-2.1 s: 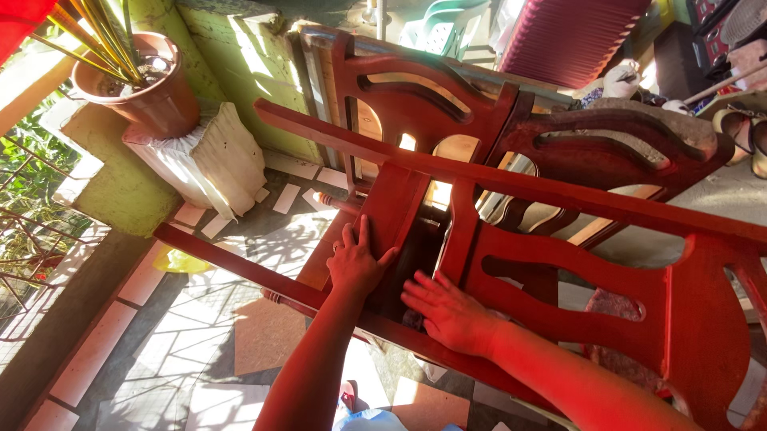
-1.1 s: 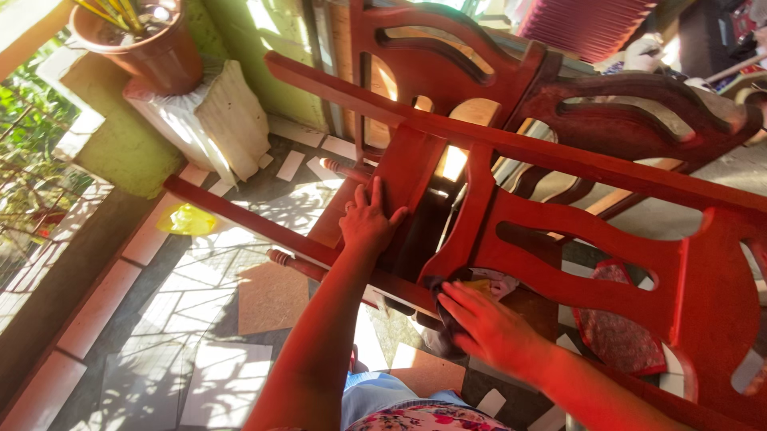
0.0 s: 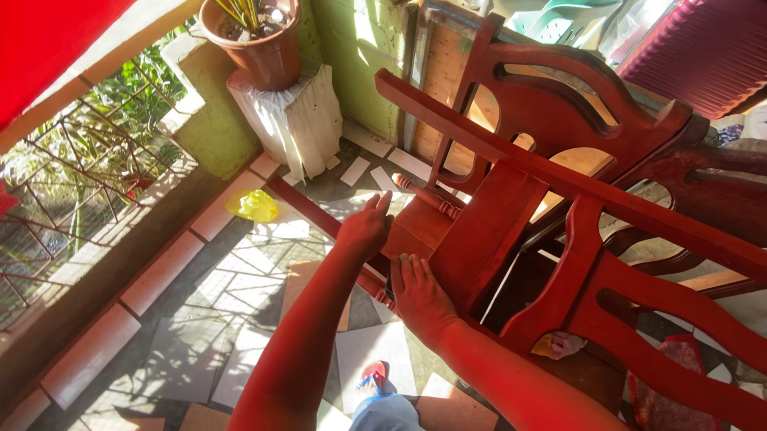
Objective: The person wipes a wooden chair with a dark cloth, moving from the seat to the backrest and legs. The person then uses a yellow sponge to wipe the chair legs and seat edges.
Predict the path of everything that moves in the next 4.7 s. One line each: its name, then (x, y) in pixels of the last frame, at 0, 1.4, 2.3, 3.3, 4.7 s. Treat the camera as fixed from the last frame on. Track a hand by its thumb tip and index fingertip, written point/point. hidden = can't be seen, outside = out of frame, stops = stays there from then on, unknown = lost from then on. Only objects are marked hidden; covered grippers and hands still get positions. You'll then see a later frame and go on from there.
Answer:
dark cloth: (393, 285) (495, 153) (447, 142) (372, 101) (409, 99)
red-brown wooden chair: (569, 273) (569, 256) (550, 230) (527, 207) (539, 203)
left hand: (390, 217)/(387, 190) (364, 207)/(353, 197) (335, 199)/(322, 191) (337, 198)/(327, 188) (338, 200)/(328, 187)
right hand: (394, 298)/(398, 254) (505, 169)/(509, 139) (454, 153)/(457, 119) (372, 109)/(381, 81) (398, 107)/(404, 119)

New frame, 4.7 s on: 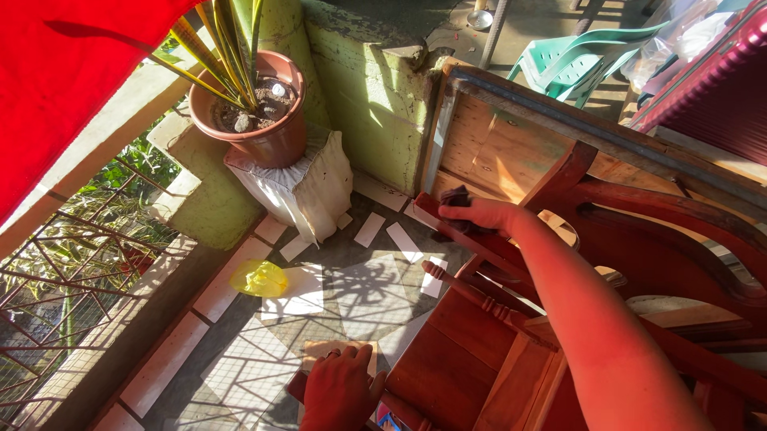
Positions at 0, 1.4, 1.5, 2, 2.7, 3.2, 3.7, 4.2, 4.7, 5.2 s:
dark cloth: (455, 204) (576, 388) outside (605, 366) outside (575, 327) outside outside outside outside
red-brown wooden chair: (671, 413) outside outside outside outside outside outside outside outside outside
left hand: (383, 377)/(367, 351) (380, 365)/(365, 346) (383, 366)/(368, 345) (373, 357)/(356, 342) (373, 358)/(356, 340) (369, 355)/(353, 339) (365, 352)/(350, 327) (366, 346)/(350, 328) (363, 341)/(348, 323) (358, 338)/(348, 323)
right hand: (443, 215)/(448, 225) (561, 419)/(560, 352) outside/(538, 414) (593, 386)/(600, 347) outside (552, 362)/(559, 327) outside outside outside outside

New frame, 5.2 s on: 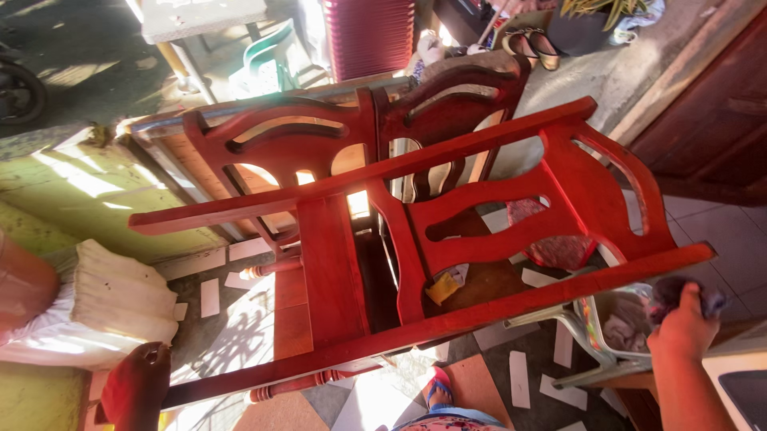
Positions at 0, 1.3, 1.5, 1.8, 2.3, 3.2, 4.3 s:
dark cloth: (683, 299) (641, 286) (586, 269) (447, 319) (456, 309) (455, 312) (451, 239)
red-brown wooden chair: (407, 254) (412, 240) (409, 240) (409, 250) (422, 236) (421, 237) (410, 223)
left hand: (165, 346)/(158, 347) (174, 381)/(220, 351) (173, 388)/(215, 361) (180, 377)/(152, 394) (315, 367)/(309, 347) (305, 357)/(294, 346) (295, 299)/(273, 303)
right hand: (692, 284)/(688, 286) (666, 264)/(652, 258) (572, 285)/(582, 259) (457, 340)/(435, 305) (469, 325)/(449, 304) (470, 324)/(448, 310) (473, 266)/(468, 245)

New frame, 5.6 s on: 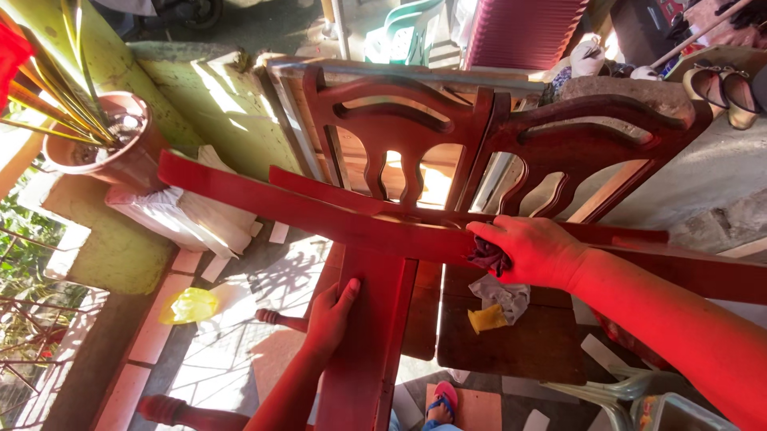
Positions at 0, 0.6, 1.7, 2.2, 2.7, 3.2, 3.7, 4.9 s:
dark cloth: (488, 254) (486, 247) (471, 204) (411, 203) (586, 214) (403, 194) (614, 227) (435, 211)
red-brown wooden chair: (437, 257) (450, 247) (438, 221) stops
left hand: (355, 281)/(363, 288) (367, 267)/(372, 275) (366, 227)/(359, 238) (404, 240)/(382, 207) (403, 240)/(381, 209) (405, 238)/(382, 207) (409, 237)/(386, 207) (444, 197)/(434, 171)
right hand: (498, 274)/(469, 222) (493, 264)/(469, 226) (480, 222)/(466, 189) (403, 212)/(415, 187) (584, 209)/(600, 195) (394, 207)/(396, 181) (616, 219)/(620, 205) (463, 195)/(465, 180)

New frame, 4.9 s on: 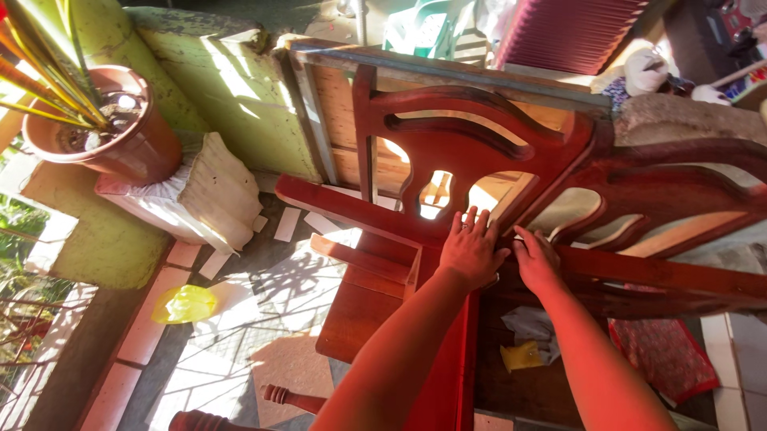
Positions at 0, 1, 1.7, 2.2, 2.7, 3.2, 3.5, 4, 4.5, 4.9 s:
dark cloth: (494, 266) (416, 244) (316, 204) (261, 187) (329, 193) (293, 182) (313, 207) (418, 252) (425, 332) (441, 258)
left hand: (506, 251)/(494, 218) (429, 258)/(435, 218) (321, 219)/(329, 182) (264, 189)/(257, 169) (348, 200)/(340, 188) (295, 178)/(271, 170) (316, 206)/(313, 207) (409, 240)/(426, 243) (423, 361)/(418, 336) (394, 332)/(409, 324)
right hand: (515, 241)/(517, 224) (445, 247)/(461, 222) (449, 247)/(464, 223) (448, 247)/(465, 223) (449, 247)/(466, 223) (447, 247)/(463, 224) (448, 244)/(463, 220) (431, 265)/(428, 238) (438, 376)/(415, 347) (431, 311)/(427, 266)

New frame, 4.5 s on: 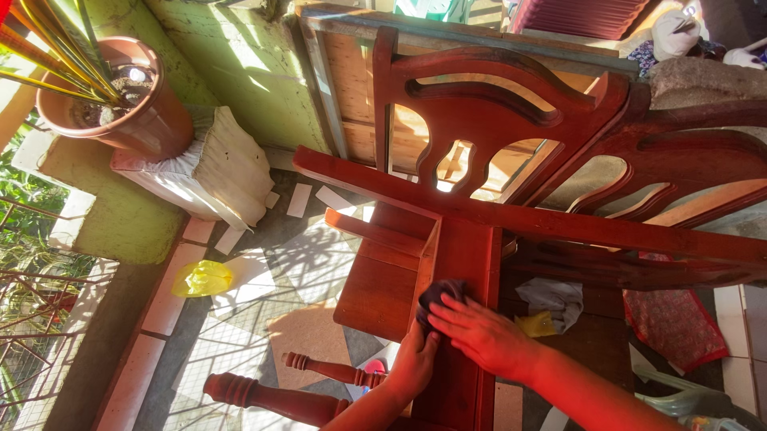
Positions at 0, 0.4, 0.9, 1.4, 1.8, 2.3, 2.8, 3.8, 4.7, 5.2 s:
dark cloth: (439, 302) (454, 231) (450, 227) (418, 323) (467, 245) (437, 235) (460, 246) (466, 201) (440, 242) (436, 280)
left hand: (436, 329)/(431, 306) (407, 302)/(421, 296) (380, 296)/(382, 281) (382, 306)/(376, 284) (440, 333)/(423, 291) (432, 341)/(417, 298) (427, 349)/(418, 305) (438, 290)/(415, 255) (396, 331)/(371, 292) (376, 358)/(345, 322)
right hand: (451, 343)/(429, 316) (443, 282)/(440, 238) (449, 263)/(434, 241) (441, 366)/(410, 342) (446, 282)/(457, 248) (423, 258)/(421, 236) (442, 279)/(449, 248) (447, 234)/(455, 200) (435, 271)/(428, 240) (438, 313)/(424, 275)

